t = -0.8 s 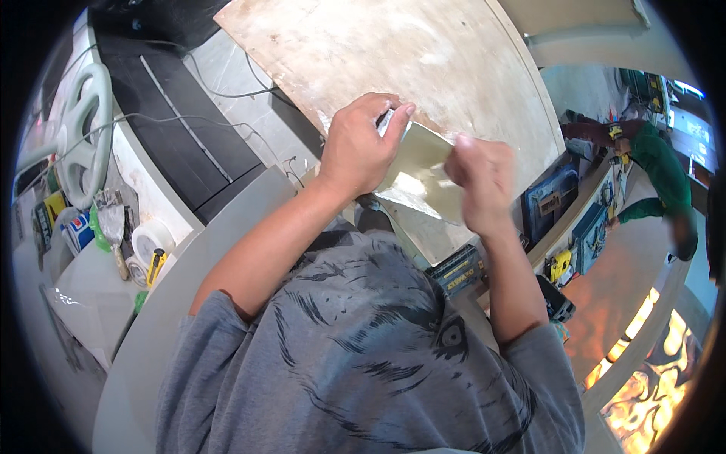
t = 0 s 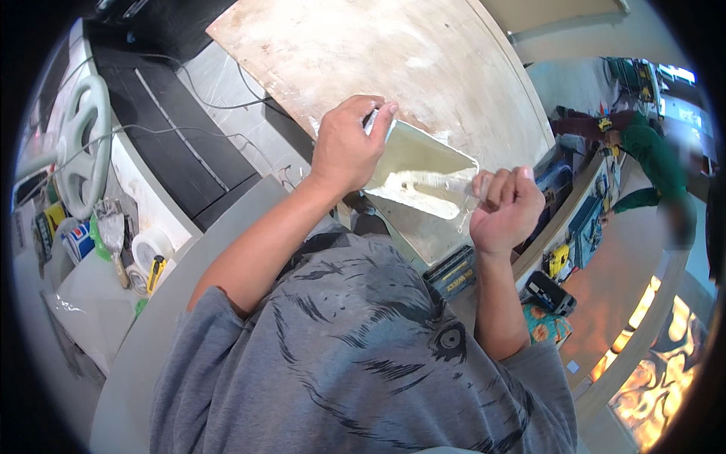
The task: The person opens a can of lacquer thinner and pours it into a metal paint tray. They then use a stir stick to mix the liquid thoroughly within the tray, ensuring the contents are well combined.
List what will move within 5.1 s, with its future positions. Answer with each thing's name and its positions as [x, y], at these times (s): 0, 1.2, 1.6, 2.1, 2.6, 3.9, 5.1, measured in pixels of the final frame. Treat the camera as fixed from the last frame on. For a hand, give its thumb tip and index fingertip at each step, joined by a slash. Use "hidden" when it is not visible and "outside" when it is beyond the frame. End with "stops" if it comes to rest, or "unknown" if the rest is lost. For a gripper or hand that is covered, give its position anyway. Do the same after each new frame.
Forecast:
cut-open metal can paint tray: [417, 173] [408, 159] [359, 61] outside outside outside hidden
wooden stir stick: [458, 185] [465, 170] [423, 52] outside outside outside hidden
left hand: [391, 107]/[384, 108] [401, 92]/[379, 101] outside/[307, 19] outside outside [208, 24]/[206, 28] outside
right hand: [523, 166]/[505, 202] [494, 190]/[508, 169] [495, 202]/[502, 189] [419, 162]/[422, 156] [317, 115]/[327, 123] [219, 17]/[215, 25] outside

